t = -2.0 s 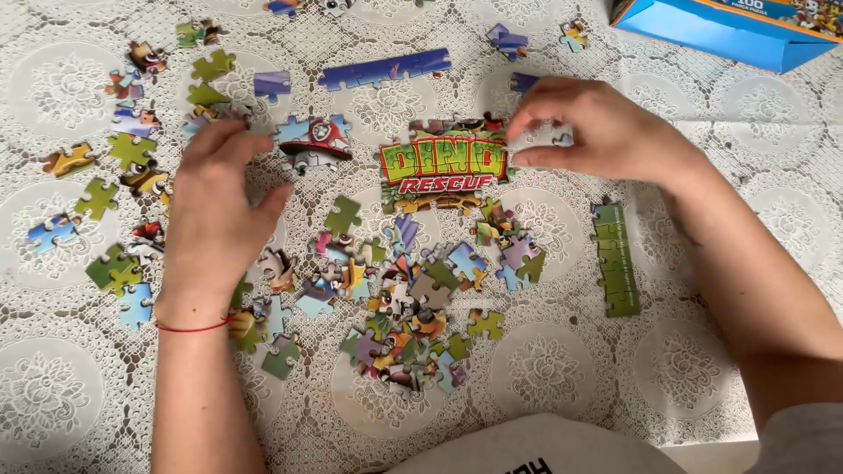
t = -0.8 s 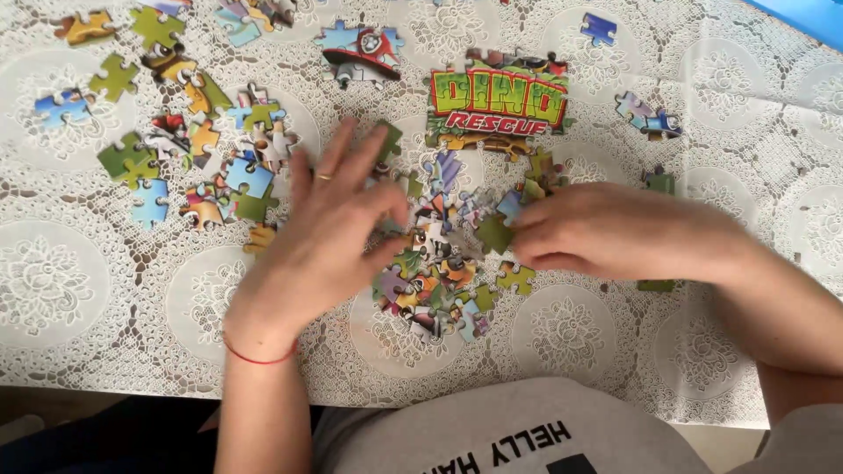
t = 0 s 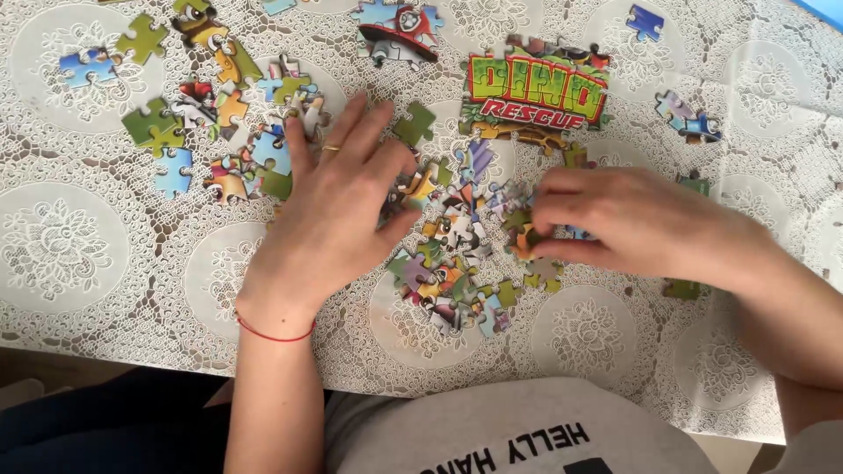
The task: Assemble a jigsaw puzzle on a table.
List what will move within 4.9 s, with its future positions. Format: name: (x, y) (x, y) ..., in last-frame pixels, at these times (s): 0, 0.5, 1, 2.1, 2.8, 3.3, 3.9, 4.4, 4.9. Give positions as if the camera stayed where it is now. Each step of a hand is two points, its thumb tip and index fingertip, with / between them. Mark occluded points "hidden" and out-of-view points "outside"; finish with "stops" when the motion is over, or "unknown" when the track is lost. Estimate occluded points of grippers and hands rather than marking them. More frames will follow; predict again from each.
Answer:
yellow hard-hat puzzle piece: (421, 186) (516, 196) (540, 164) (541, 185) (521, 201) (518, 203) (532, 216) (524, 213) (512, 215)
white and brown puppy-face puzzle piece: hidden hidden hidden hidden hidden hidden (489, 230) (506, 235) (521, 244)
orange patterned puzzle piece: hidden hidden hidden (506, 210) (450, 177) (450, 177) hidden hidden hidden
left hand: (415, 211)/(399, 173) (504, 217)/(494, 202) (414, 193)/(377, 142) (513, 227)/(523, 202) (401, 230)/(411, 203) (445, 259)/(443, 202) (484, 235)/(480, 219) (502, 246)/(500, 183) (504, 248)/(500, 183)
right hand: (535, 261)/(541, 237) (534, 229)/(520, 186) (563, 156)/(541, 140) (559, 189)/(538, 163) (527, 207)/(514, 182) (520, 225)/(524, 182) (545, 218)/(542, 207) (542, 213)/(523, 194) (537, 219)/(523, 196)

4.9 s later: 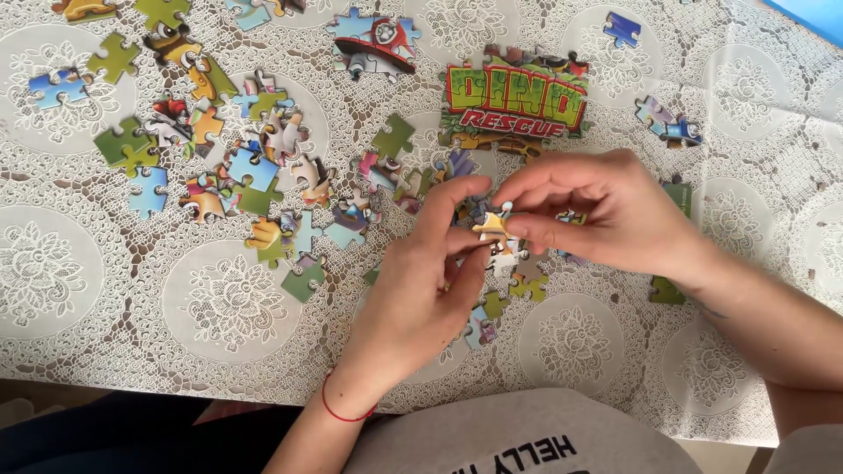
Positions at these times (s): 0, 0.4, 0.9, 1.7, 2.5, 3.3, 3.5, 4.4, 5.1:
yellow hard-hat puzzle piece: (493, 222) (486, 221) (485, 225) (506, 222) (503, 202) outside outside (638, 112) (616, 112)
white and brown puppy-face puzzle piece: (502, 253) (492, 246) (487, 242) (493, 237) (497, 225) (750, 27) (753, 19) (627, 145) (608, 142)
small yellow and sky-blue puzzle piece: hidden hidden hidden outside outside outside outside (565, 148) (548, 149)
left hand: (485, 257)/(479, 191) (490, 266)/(470, 177) (491, 254)/(468, 178) (494, 243)/(484, 213) (493, 226)/(463, 206) (615, 63)/(618, 40) outside (598, 136)/(606, 154) (579, 145)/(572, 162)
right hand: (518, 226)/(503, 203) (510, 228)/(498, 199) (504, 230)/(497, 201) (517, 234)/(523, 221) (518, 223)/(523, 221) (772, 25)/(762, 39) (777, 22)/(769, 38) (662, 134)/(649, 133) (627, 137)/(629, 134)

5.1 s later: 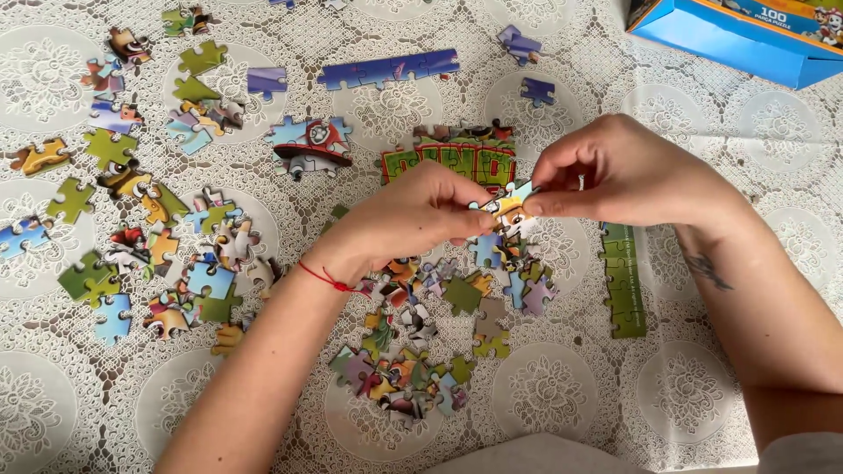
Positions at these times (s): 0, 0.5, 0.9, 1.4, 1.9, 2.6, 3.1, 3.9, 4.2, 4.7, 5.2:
yellow hard-hat puzzle piece: (514, 198) (508, 198) (527, 173) (534, 217) (500, 244) (495, 248) (495, 248) (495, 248) (495, 248) (505, 250) (506, 258)
white and brown puppy-face puzzle piece: (518, 219) (511, 217) (527, 196) (538, 240) (516, 263) (510, 261) (510, 261) (510, 261) (510, 261) (508, 264) hidden
small yellow and sky-blue puzzle piece: (487, 209) (484, 208) (491, 200) (484, 208) (481, 209) (501, 211) (513, 222) (480, 197) (473, 231) (472, 237) hidden
left hand: (491, 228)/(490, 241) (481, 224)/(488, 217) (491, 217)/(497, 142) (483, 227)/(483, 182) (479, 228)/(481, 173) (505, 223)/(501, 162) (512, 236)/(511, 170) (473, 210)/(479, 196) (471, 247)/(468, 240) (471, 252)/(467, 240) (478, 281)/(470, 277)
right hand: (533, 214)/(535, 209) (526, 212)/(534, 207) (550, 192)/(550, 184) (561, 230)/(554, 230) (511, 250)/(544, 245) (532, 220)/(521, 214) (526, 219)/(533, 222) (724, 145)/(705, 114) (524, 257)/(505, 216) (524, 274)/(506, 235) (517, 272)/(512, 251)

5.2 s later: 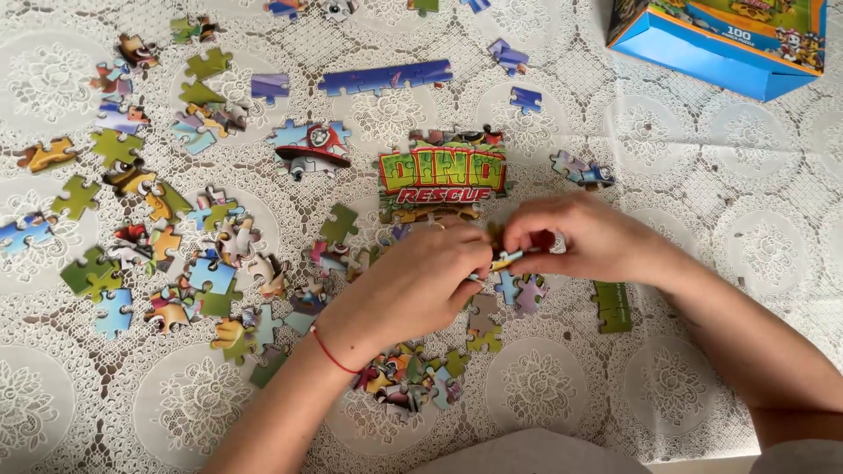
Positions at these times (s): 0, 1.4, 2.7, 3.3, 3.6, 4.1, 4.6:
yellow hard-hat puzzle piece: (504, 261) (440, 34) (458, 62) stops
white and brown puppy-face puzzle piece: hidden hidden (464, 72) (461, 76) (460, 76) (482, 60) (492, 69)
long blue strip of joined puzzle pieces: (385, 78) (389, 40) (377, 17) stops
left hand: (477, 282)/(470, 279) (370, 75)/(363, 38) (452, 77)/(448, 40) (444, 75)/(441, 65) (445, 75)/(449, 64) (446, 87)/(443, 80) (447, 75)/(439, 61)
right hand: (516, 275)/(510, 254) (411, 59)/(409, 37) (465, 48)/(474, 49) (457, 62)/(473, 43) (459, 58)/(473, 39) (493, 51)/(468, 28) (498, 55)/(483, 36)

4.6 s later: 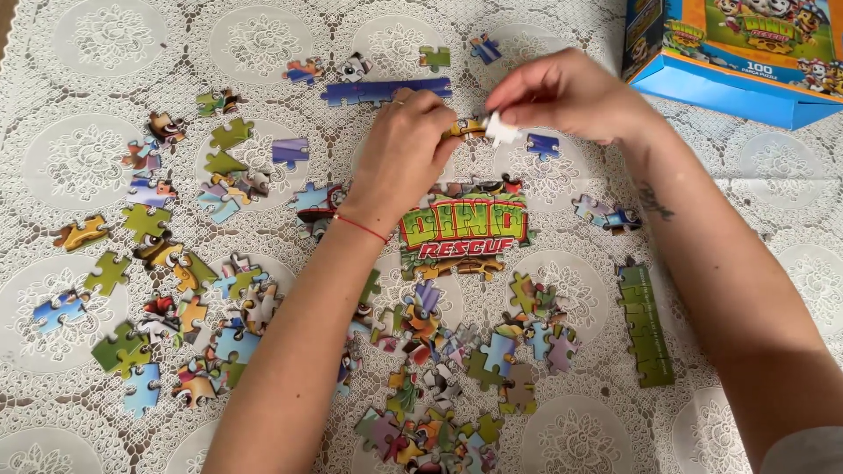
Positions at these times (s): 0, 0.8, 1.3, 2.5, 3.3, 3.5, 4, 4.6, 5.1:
white and brown puppy-face puzzle piece: (501, 129) (485, 152) (483, 149) (467, 142) stops
purple striped edge puzzle piece: hidden hidden hidden (535, 83) (525, 88) (522, 88) (488, 115) (463, 130) (410, 131)
left hand: (456, 141)/(448, 129) (466, 161)/(473, 150) (471, 164)/(462, 153) (278, 67)/(297, 16) (147, 71)/(188, 35) (164, 52)/(191, 53) (440, 94)/(459, 80) (459, 114)/(465, 110) (400, 114)/(410, 117)
right hand: (505, 118)/(489, 102) (503, 164)/(489, 144) (508, 160)/(493, 149) (547, 82)/(540, 71) (544, 82)/(530, 67) (543, 84)/(525, 69) (508, 101)/(496, 87) (493, 116)/(481, 104) (521, 122)/(516, 83)

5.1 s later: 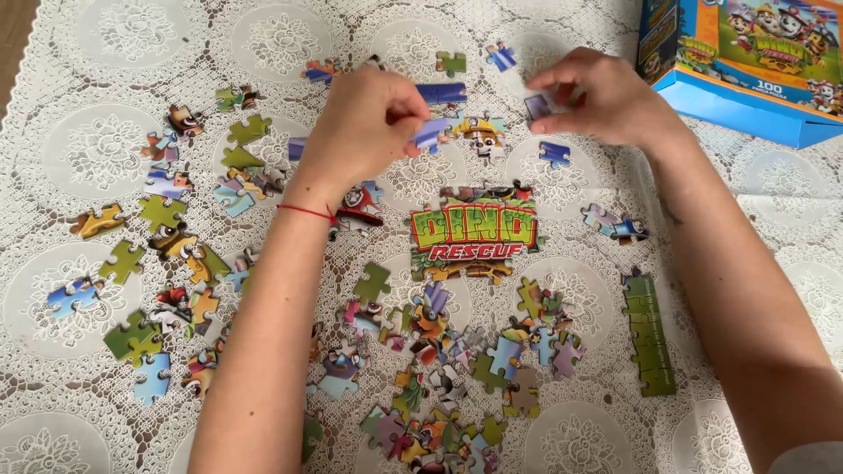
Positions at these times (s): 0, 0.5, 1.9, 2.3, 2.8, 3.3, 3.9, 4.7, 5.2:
purple striped edge puzzle piece: (429, 134) (414, 153) (408, 153) (408, 153) (409, 150) (421, 149) (422, 144) (537, 71) (545, 94)
lavender edge puzzle piece: (539, 107) (553, 89) (546, 97) (536, 94) (448, 153) (450, 154) (451, 147) (546, 71) (553, 92)
left hand: (418, 117)/(429, 120) (402, 141)/(408, 142) (392, 149)/(390, 124) (352, 118)/(348, 89) (413, 162)/(403, 142) (423, 165)/(434, 153) (428, 159)/(435, 148) (232, 106)/(245, 80) (289, 163)/(288, 133)
right hand: (535, 129)/(532, 90) (555, 91)/(558, 80) (551, 112)/(553, 90) (543, 110)/(550, 95) (464, 150)/(458, 141) (463, 153)/(459, 144) (463, 141)/(464, 132) (561, 71)/(558, 69) (564, 89)/(560, 76)

